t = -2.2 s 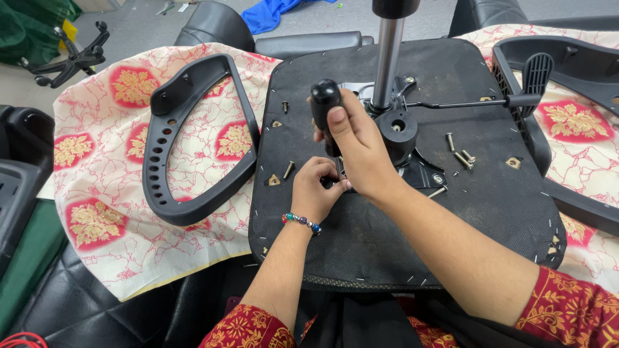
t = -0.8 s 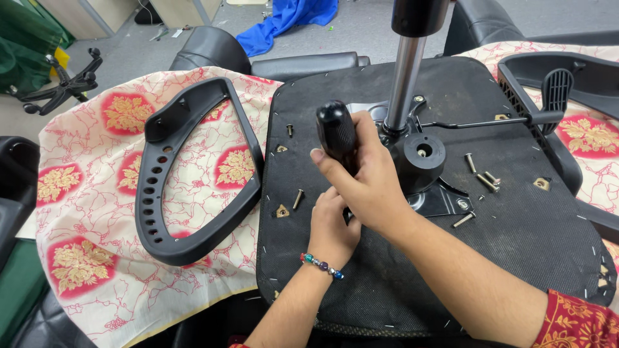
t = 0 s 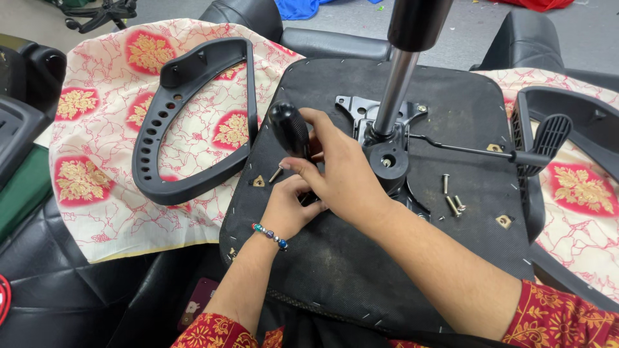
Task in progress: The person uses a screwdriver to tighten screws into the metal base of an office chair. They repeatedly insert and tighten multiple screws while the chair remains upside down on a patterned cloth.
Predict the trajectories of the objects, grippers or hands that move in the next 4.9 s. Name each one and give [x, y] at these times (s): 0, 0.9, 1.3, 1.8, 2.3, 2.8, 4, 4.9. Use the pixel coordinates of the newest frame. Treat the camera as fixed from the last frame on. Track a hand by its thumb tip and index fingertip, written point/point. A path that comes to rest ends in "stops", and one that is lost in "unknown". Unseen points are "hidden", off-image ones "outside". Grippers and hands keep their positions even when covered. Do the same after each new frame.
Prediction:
black-handled screwdriver: [297, 147] [308, 131] [309, 133] [307, 131] [308, 127] [300, 146] [328, 147] [313, 161]
right hand: [283, 164]/[298, 114] [299, 150]/[317, 75] [296, 154]/[320, 76] [298, 154]/[320, 71] [301, 152]/[329, 77] [294, 163]/[304, 134] [305, 158]/[321, 126] [294, 177]/[306, 163]

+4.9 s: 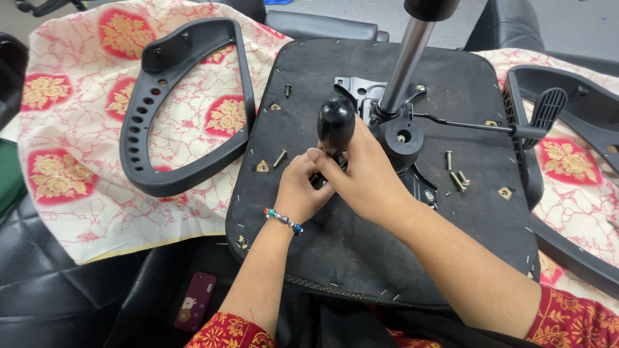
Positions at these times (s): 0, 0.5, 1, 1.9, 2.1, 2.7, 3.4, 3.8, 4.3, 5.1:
black-handled screwdriver: [335, 138] [331, 129] [331, 120] [357, 201] [355, 206] [348, 207] stops
left hand: [337, 179]/[332, 164] [341, 187]/[333, 169] [335, 186]/[332, 171] [336, 182]/[327, 178] [336, 182]/[325, 179] [329, 186]/[334, 178] [331, 189]/[334, 169] [327, 186]/[330, 176] stops
right hand: [316, 156]/[327, 141] [319, 151]/[319, 132] [316, 144]/[324, 117] [347, 204]/[335, 191] [349, 215]/[339, 201] [345, 212]/[335, 199] stops

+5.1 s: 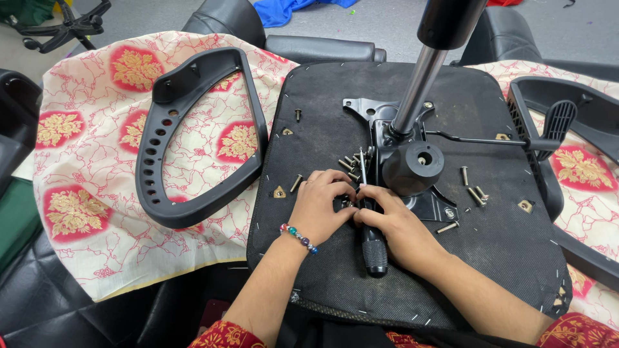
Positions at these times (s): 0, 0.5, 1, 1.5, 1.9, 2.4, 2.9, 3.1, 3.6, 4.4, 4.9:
silver screw: [345, 203] [347, 203] [349, 203] [354, 203] [352, 203] [348, 202] [345, 201] [350, 203] [348, 203] [334, 196] [327, 193]
left hand: [353, 211]/[350, 200] [350, 208]/[349, 201] [352, 209]/[351, 197] [353, 208]/[344, 201] [352, 206]/[352, 200] [344, 203]/[352, 192] [352, 207]/[350, 190] [345, 208]/[351, 198] [351, 209]/[350, 190] [354, 208]/[352, 199] [329, 196]/[339, 183]
right hand: [367, 232]/[359, 223] [367, 231]/[357, 221] [369, 228]/[353, 215] [369, 230]/[355, 217] [372, 232]/[358, 218] [371, 231]/[354, 209] [369, 228]/[351, 201] [365, 227]/[356, 199] [376, 224]/[357, 204] stops

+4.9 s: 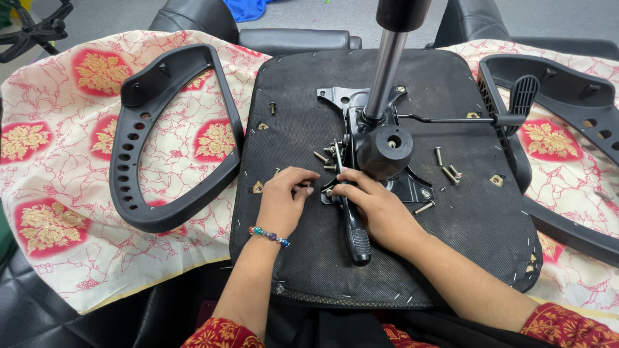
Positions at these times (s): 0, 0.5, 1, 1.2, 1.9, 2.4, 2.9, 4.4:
black-handled screwdriver: [352, 217] [351, 216] [344, 218] [338, 230] stops
silver screw: [306, 186] hidden hidden hidden hidden [320, 198] hidden hidden
left hand: [308, 189]/[317, 175] [326, 194]/[328, 189] [328, 196]/[328, 190] [327, 196]/[326, 187] [326, 205]/[317, 171] stops
right hand: [356, 209]/[333, 192] [352, 205]/[337, 188] [357, 205]/[336, 192] [336, 199]/[330, 189] [326, 194]/[322, 180] [332, 201]/[331, 190] [332, 198]/[331, 188] [331, 199]/[329, 185]

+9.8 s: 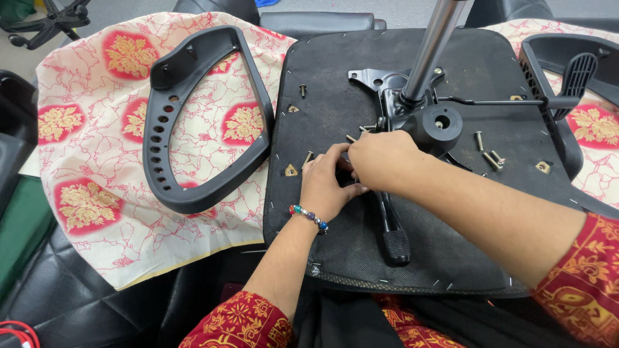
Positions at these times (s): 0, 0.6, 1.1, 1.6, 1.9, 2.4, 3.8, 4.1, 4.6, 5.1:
left hand: [364, 190]/[351, 150] [364, 185]/[352, 150] [364, 188]/[351, 151] [363, 187]/[353, 152] [363, 187]/[354, 152] [363, 180]/[365, 165] [367, 182]/[371, 171] [362, 181]/[363, 174] [379, 183]/[349, 172] [363, 176]/[369, 177]
right hand: [362, 181]/[369, 168] [361, 179]/[359, 166] [362, 186]/[351, 159] [361, 185]/[354, 162] [364, 183]/[362, 174] [372, 189]/[371, 175] [406, 210]/[387, 196] [409, 213]/[387, 196] [398, 214]/[389, 194] [398, 216]/[379, 196]

